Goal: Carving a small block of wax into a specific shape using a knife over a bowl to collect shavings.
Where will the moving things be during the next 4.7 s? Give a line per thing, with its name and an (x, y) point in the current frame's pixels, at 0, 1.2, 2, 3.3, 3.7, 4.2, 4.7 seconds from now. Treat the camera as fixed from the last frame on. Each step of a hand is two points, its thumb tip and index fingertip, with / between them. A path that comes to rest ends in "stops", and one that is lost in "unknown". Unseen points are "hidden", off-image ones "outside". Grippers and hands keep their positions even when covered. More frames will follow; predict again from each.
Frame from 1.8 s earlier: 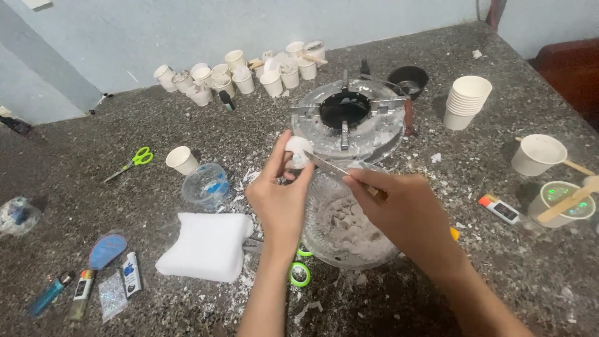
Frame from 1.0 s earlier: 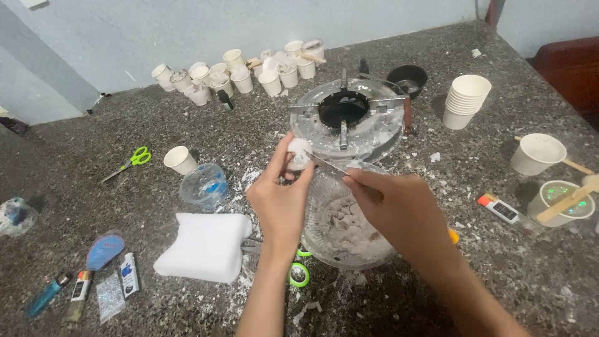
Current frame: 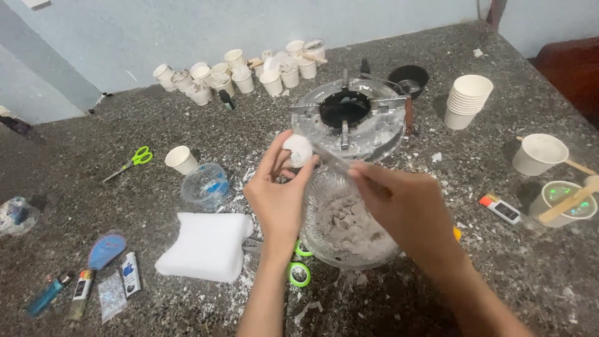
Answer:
small white carved wax piece: (298, 151) (299, 151) (300, 152) (317, 153) (345, 166) (347, 161) (353, 167)
knife with orange handle: (344, 166) (345, 166) (346, 169) (357, 151) (391, 160) (412, 153) (432, 167)
left hand: (318, 162)/(286, 133) (320, 163)/(292, 133) (318, 166)/(295, 134) (338, 167)/(314, 132) (361, 191)/(348, 146) (359, 186)/(346, 138) (360, 194)/(355, 144)
right hand: (354, 178)/(349, 172) (353, 177)/(352, 175) (355, 182)/(351, 176) (358, 160)/(343, 162) (358, 163)/(362, 196) (389, 151)/(369, 158) (388, 158)/(373, 154)

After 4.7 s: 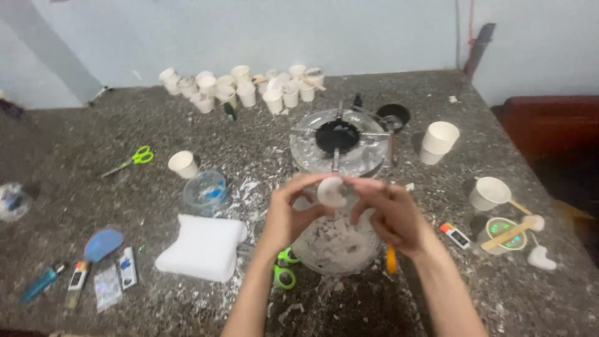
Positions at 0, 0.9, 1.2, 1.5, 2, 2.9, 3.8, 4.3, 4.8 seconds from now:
small white carved wax piece: (331, 192) (501, 211) (530, 255) (517, 247) (522, 251) stops
knife with orange handle: (390, 192) (557, 224) (585, 265) (584, 276) outside (385, 183) (406, 176) (395, 190) hidden
left hand: (339, 215)/(334, 176) (321, 207)/(320, 181) (317, 201)/(317, 177) (314, 197)/(313, 176) (289, 179)/(285, 165) (286, 193)/(286, 182) (302, 199)/(303, 187) (309, 202)/(310, 190) (300, 194)/(299, 183)
right hand: (359, 187)/(347, 182) (511, 217)/(499, 215) (531, 256)/(545, 285) (534, 258)/(537, 245) (570, 255)/(573, 268) (379, 190)/(380, 179) (388, 180)/(401, 166) (396, 196)/(399, 173) (376, 190)/(367, 183)

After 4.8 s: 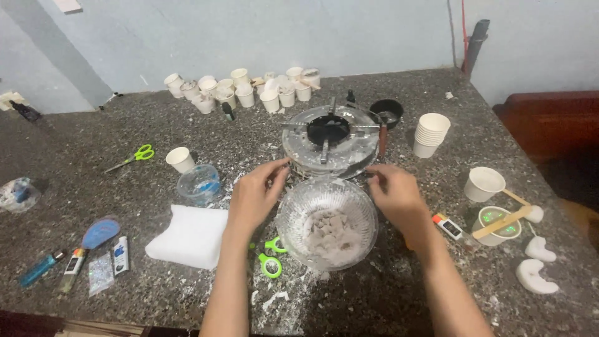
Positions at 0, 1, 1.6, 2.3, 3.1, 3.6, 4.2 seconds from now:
left hand: (289, 173)/(290, 163) (294, 182)/(300, 173) (296, 183)/(302, 172) (210, 133)/(211, 115) (193, 247)/(171, 210) (231, 259)/(180, 220) (225, 273)/(173, 236)
right hand: (371, 183)/(364, 176) (354, 190)/(352, 189) (353, 189)/(350, 186) (350, 189)/(346, 183) (354, 194)/(351, 189) stops

